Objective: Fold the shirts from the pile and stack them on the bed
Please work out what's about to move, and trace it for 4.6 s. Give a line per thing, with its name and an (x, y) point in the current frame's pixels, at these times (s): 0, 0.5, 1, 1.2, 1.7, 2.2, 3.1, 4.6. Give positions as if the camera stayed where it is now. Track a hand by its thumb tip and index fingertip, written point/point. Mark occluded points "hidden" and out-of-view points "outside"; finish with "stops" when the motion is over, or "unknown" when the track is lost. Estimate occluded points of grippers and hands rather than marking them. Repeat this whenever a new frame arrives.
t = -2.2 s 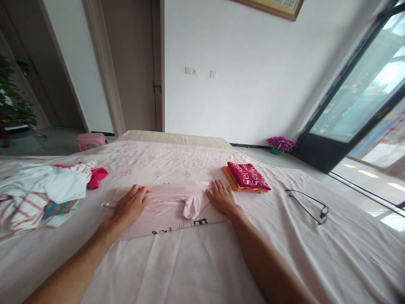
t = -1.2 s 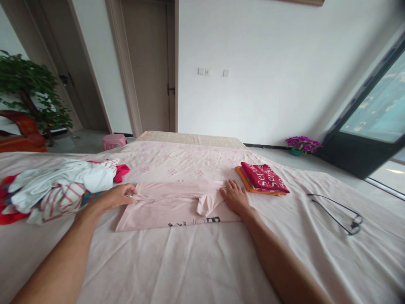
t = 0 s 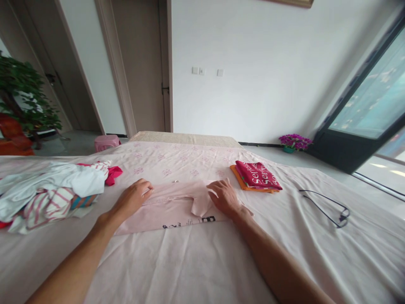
left hand: (152, 190)/(152, 191) (158, 197)/(162, 190) (164, 204)/(168, 191) (168, 212)/(177, 199) (165, 201)/(170, 201) (158, 197)/(158, 195) (156, 200)/(157, 191) (138, 191)/(135, 194)
right hand: (210, 193)/(207, 188) (209, 210)/(197, 209) (208, 201)/(201, 204) (209, 190)/(207, 181) (216, 191)/(221, 181) (218, 191)/(221, 182) (257, 217)/(247, 214) (198, 210)/(196, 193)

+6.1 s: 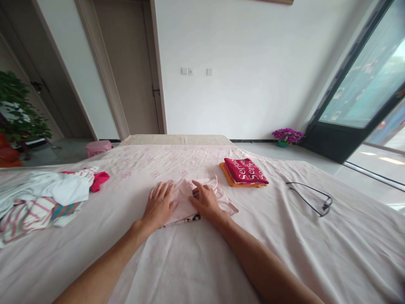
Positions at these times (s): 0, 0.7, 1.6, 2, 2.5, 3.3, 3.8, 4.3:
pink shirt with black print: (185, 203) (179, 206) (159, 206) (165, 204) (180, 205) (185, 203) stops
left hand: (173, 198)/(174, 184) (173, 184)/(178, 186) (119, 201)/(116, 203) (118, 195)/(118, 196) (170, 180)/(169, 179) (175, 188)/(178, 179) (182, 201)/(179, 188) (166, 194)/(161, 187)
right hand: (193, 198)/(191, 182) (179, 190)/(179, 177) (154, 212)/(149, 199) (147, 216)/(145, 201) (182, 178)/(176, 181) (189, 194)/(188, 178) (188, 193)/(187, 179) (188, 197)/(189, 184)

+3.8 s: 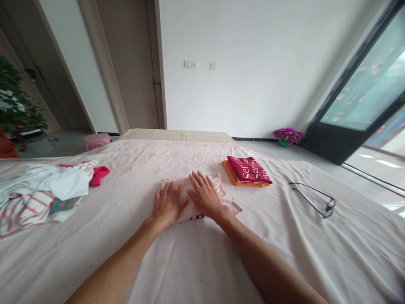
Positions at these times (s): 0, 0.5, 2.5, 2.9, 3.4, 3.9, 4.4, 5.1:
pink shirt with black print: (188, 201) (187, 201) (207, 202) (205, 204) (200, 204) (203, 203) (187, 202) (187, 203)
left hand: (185, 199)/(182, 186) (169, 192)/(164, 184) (204, 193)/(201, 180) (207, 196)/(204, 184) (183, 190)/(176, 179) (198, 192)/(195, 189) (152, 207)/(172, 207) (173, 219)/(185, 206)
right hand: (192, 191)/(191, 176) (191, 195)/(192, 181) (212, 190)/(208, 187) (208, 185)/(207, 174) (207, 190)/(209, 180) (215, 198)/(214, 194) (220, 207)/(209, 207) (200, 189)/(194, 185)

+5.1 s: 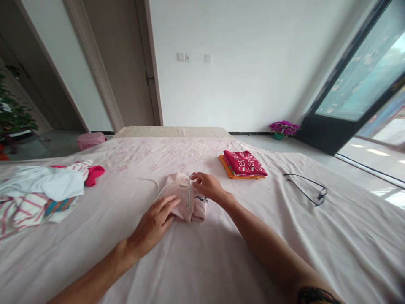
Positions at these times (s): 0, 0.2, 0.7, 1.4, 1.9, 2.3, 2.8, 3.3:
left hand: (170, 214)/(181, 201) (165, 211)/(170, 203) (158, 207)/(165, 201) (156, 205)/(157, 201) (157, 211)/(164, 203) (165, 208)/(171, 203) (170, 205)/(172, 202) (174, 210)/(175, 206)
right hand: (196, 184)/(191, 181) (198, 202)/(183, 201) (191, 195)/(185, 196) (178, 194)/(168, 193) (193, 203)/(180, 204) (194, 206)/(181, 205) (185, 209)/(182, 203) (183, 205)/(181, 206)

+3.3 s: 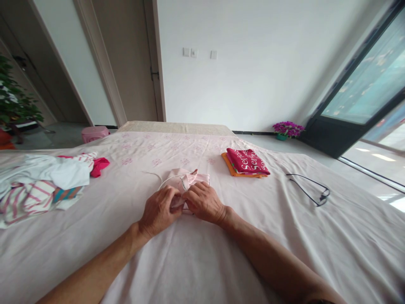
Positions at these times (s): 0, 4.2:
pink shirt with black print: (184, 188) (228, 150)
left hand: (178, 203)/(179, 199) (178, 184)/(178, 187)
right hand: (187, 198)/(185, 199) (239, 149)/(237, 145)

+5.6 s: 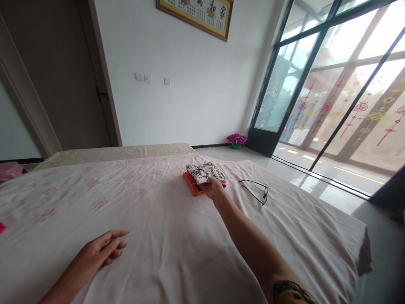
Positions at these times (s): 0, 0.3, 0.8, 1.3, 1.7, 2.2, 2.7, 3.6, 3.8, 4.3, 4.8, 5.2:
left hand: (126, 236)/(127, 234) (125, 237)/(127, 235) (126, 237)/(126, 235) (127, 238)/(127, 236) (124, 238)/(125, 236) (121, 239)/(124, 236) stops
right hand: (208, 178)/(207, 173) (206, 185)/(203, 183) (197, 163)/(195, 158) (194, 174)/(193, 170) (220, 174)/(220, 170) (229, 167)/(228, 168) (232, 175)/(234, 177) (233, 174)/(232, 171) (236, 171)/(236, 168) (251, 184)/(251, 178) (243, 180)/(241, 176) (215, 184)/(209, 179)

